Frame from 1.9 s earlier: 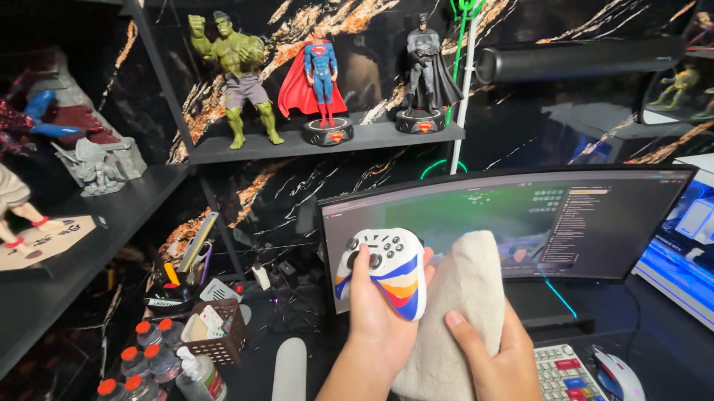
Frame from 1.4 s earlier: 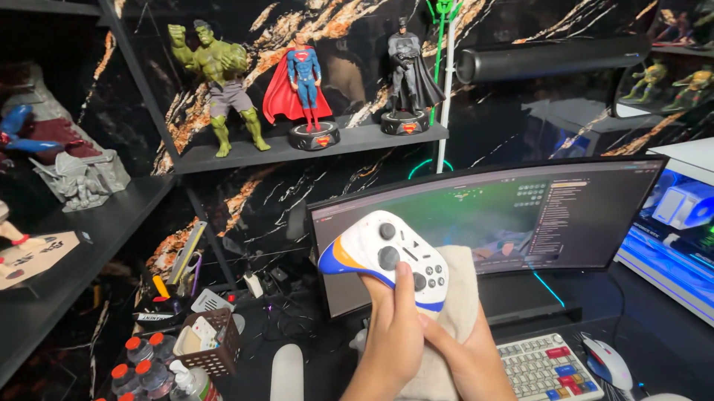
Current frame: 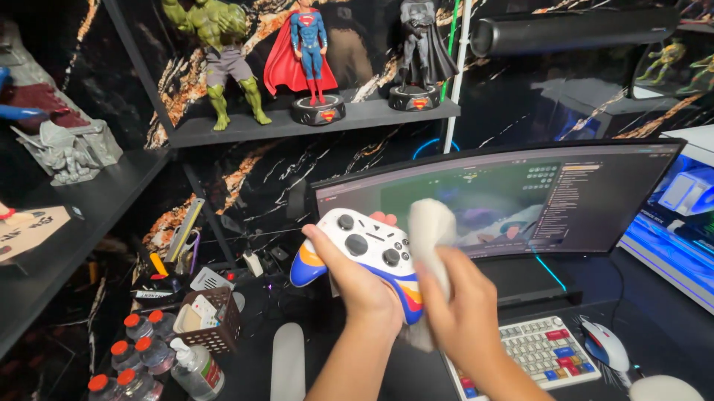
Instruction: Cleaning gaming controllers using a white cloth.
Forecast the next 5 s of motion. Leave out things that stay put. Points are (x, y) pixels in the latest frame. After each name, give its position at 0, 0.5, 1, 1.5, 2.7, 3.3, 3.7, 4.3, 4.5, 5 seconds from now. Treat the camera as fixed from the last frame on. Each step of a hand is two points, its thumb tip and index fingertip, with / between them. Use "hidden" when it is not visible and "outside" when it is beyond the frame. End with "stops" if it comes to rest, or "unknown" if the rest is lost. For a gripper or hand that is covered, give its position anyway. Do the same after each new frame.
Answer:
white game controller with blue and orange grips: (363, 252) (347, 246) (311, 233) (306, 230) (244, 253) (231, 256) (228, 255) (241, 261) (224, 253) (259, 237)
white cleaning cloth: (430, 262) (408, 254) (353, 245) (339, 228) (289, 253) (272, 254) (274, 257) (284, 253) (260, 251) (296, 233)
left hand: (303, 235)/(364, 215) (280, 236)/(353, 211) (257, 233)/(319, 207) (250, 225)/(305, 197) (186, 242)/(253, 220) (181, 247)/(243, 226) (173, 254)/(240, 228) (186, 253)/(245, 231) (179, 248)/(242, 224) (212, 224)/(273, 206)
right hand: (422, 272)/(430, 256) (407, 258)/(410, 247) (348, 273)/(355, 255) (337, 238)/(343, 226) (284, 260)/(293, 245) (267, 285)/(273, 263) (276, 289)/(284, 266) (283, 276)/(292, 258) (259, 297)/(262, 272) (295, 272)/(299, 254)

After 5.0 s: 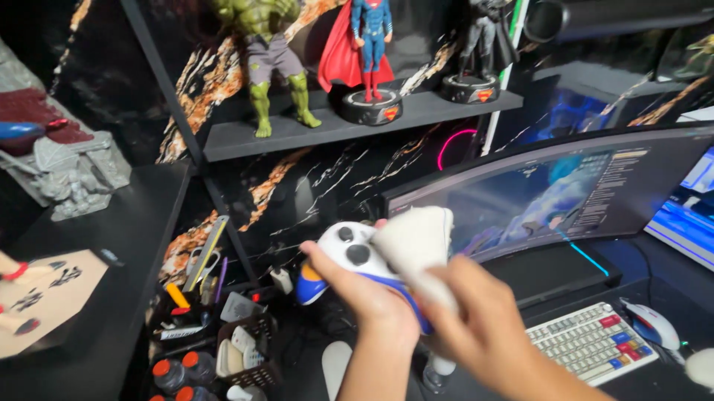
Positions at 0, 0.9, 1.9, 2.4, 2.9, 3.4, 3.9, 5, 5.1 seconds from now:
white game controller with blue and orange grips: (360, 261) (434, 264) (466, 277) (461, 269) (452, 287) (454, 303) (455, 287) (444, 269) (439, 272)
white cleaning cloth: (419, 254) (500, 281) (508, 267) (505, 244) (455, 227) (465, 243) (493, 242) (503, 246) (490, 239)
left hand: (303, 252)/(367, 222) (384, 244)/(436, 219) (440, 225)/(450, 219) (443, 219)/(465, 228) (448, 240)/(443, 223) (410, 214)/(477, 225) (454, 202)/(463, 222) (408, 234)/(423, 241) (409, 234)/(422, 242)
right hand: (430, 301)/(428, 279) (493, 318)/(499, 300) (502, 258)/(502, 245) (499, 242)/(499, 220) (473, 243)/(445, 225) (455, 259)/(435, 226) (474, 242)/(464, 230) (503, 258)/(496, 236) (487, 270)/(478, 241)

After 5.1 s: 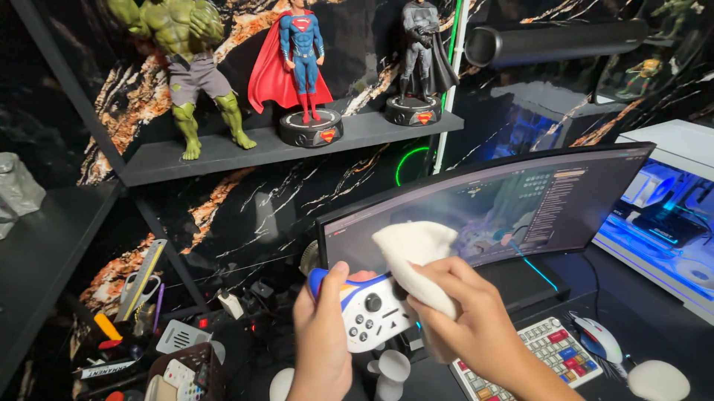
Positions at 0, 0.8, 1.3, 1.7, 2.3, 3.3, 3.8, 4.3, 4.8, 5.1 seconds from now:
white game controller with blue and orange grips: (370, 306) (389, 311) (373, 310) (385, 322) (414, 318) (410, 264) (416, 287) (421, 292) (427, 282) (425, 276)
white cleaning cloth: (422, 271) (442, 273) (408, 273) (409, 276) (438, 267) (480, 258) (459, 311) (462, 332) (458, 333) (451, 334)
left hand: (338, 267)/(355, 274) (361, 268)/(365, 282) (399, 294)/(372, 296) (407, 307)/(383, 306) (433, 317)/(413, 294) (423, 335)/(416, 327) (400, 363)/(399, 365) (378, 324)/(415, 278) (370, 294)/(408, 265) (380, 281)/(381, 272)
right hand: (417, 304)/(409, 273) (452, 278)/(440, 257) (403, 300)/(395, 282) (411, 305)/(398, 279) (433, 288)/(423, 278) (495, 206)/(488, 200) (470, 262)/(447, 253) (456, 280)/(446, 268) (464, 277)/(453, 268) (465, 272)/(458, 264)

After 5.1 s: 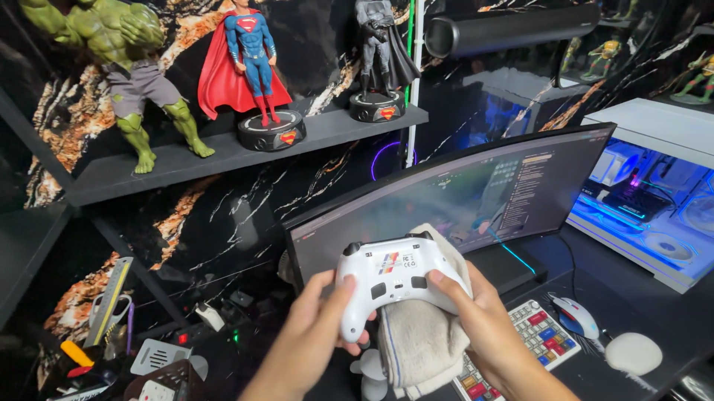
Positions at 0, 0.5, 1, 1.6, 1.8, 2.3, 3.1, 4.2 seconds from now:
white game controller with blue and orange grips: (395, 273) (388, 285) (390, 284) (391, 279) (392, 279) (382, 275) (390, 293) (411, 285)
white cleaning cloth: (424, 329) (423, 334) (424, 337) (424, 329) (424, 328) (432, 311) (439, 302) (445, 339)
left hand: (348, 282)/(352, 273) (376, 308)/(362, 298) (375, 307)/(362, 295) (379, 301)/(363, 283) (381, 302)/(361, 282) (364, 287)/(354, 280) (370, 297)/(361, 282) (379, 282)/(379, 275)
right hand: (433, 266)/(429, 258) (412, 297)/(424, 267) (414, 297)/(426, 263) (416, 293)/(430, 258) (414, 293)/(428, 259) (456, 271)/(437, 273) (430, 282)/(422, 250) (442, 274)/(436, 265)

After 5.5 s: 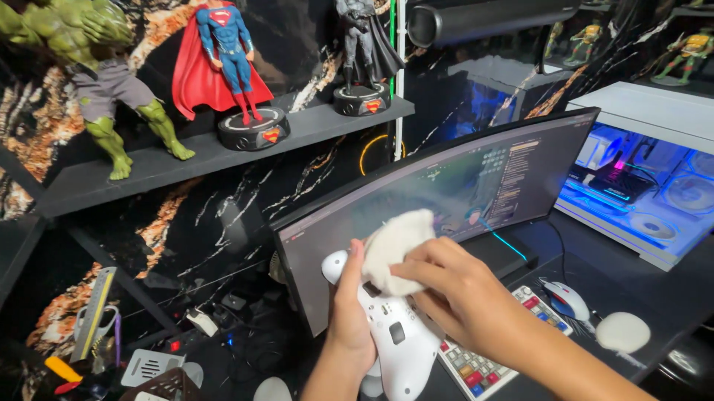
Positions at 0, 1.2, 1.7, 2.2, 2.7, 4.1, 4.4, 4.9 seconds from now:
white game controller with blue and orange grips: (390, 321) (379, 290) (383, 295) (398, 293) (417, 292) (414, 297) stops
white cleaning cloth: (402, 254) (436, 299) (435, 289) (442, 289) (460, 287) (458, 305) stops
left hand: (353, 243)/(393, 236) (337, 256)/(346, 229) (336, 274)/(344, 237) (352, 275)/(350, 246) (401, 282)/(367, 253) (385, 282)/(376, 304) stops
right hand: (414, 296)/(393, 269) (446, 273)/(433, 259) (421, 305)/(431, 252) (437, 293)/(449, 247) (452, 292)/(469, 244) (474, 274)/(463, 260) stops

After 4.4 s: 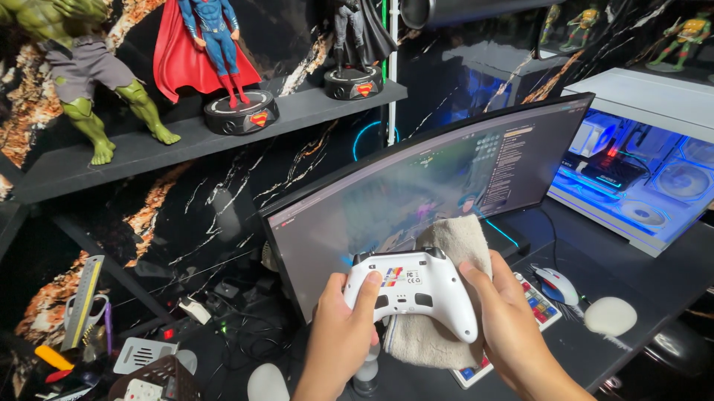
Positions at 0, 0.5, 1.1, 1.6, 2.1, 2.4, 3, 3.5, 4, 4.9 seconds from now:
white game controller with blue and orange grips: (406, 286) (406, 289) (395, 287) (400, 284) (406, 288) (356, 289) stops
white cleaning cloth: (450, 293) (451, 295) (456, 299) (458, 300) (434, 324) (458, 310) (501, 258) (471, 272) (397, 273) (404, 281)
left hand: (376, 272)/(369, 294) (375, 275)/(369, 293) (362, 277)/(349, 287) (368, 273)/(358, 288) (387, 286)/(393, 284) (353, 285)/(405, 291) (355, 281)/(420, 303) (359, 280)/(417, 310) (359, 278)/(406, 310) (363, 283)/(404, 322)
right hand: (467, 263)/(457, 249) (466, 263)/(457, 249) (459, 284)/(454, 275) (465, 282)/(460, 276) (437, 283)/(431, 259) (475, 251)/(471, 243) (510, 220)/(515, 213) (476, 236)/(484, 222) (404, 292)/(395, 270) (420, 289)/(402, 275)

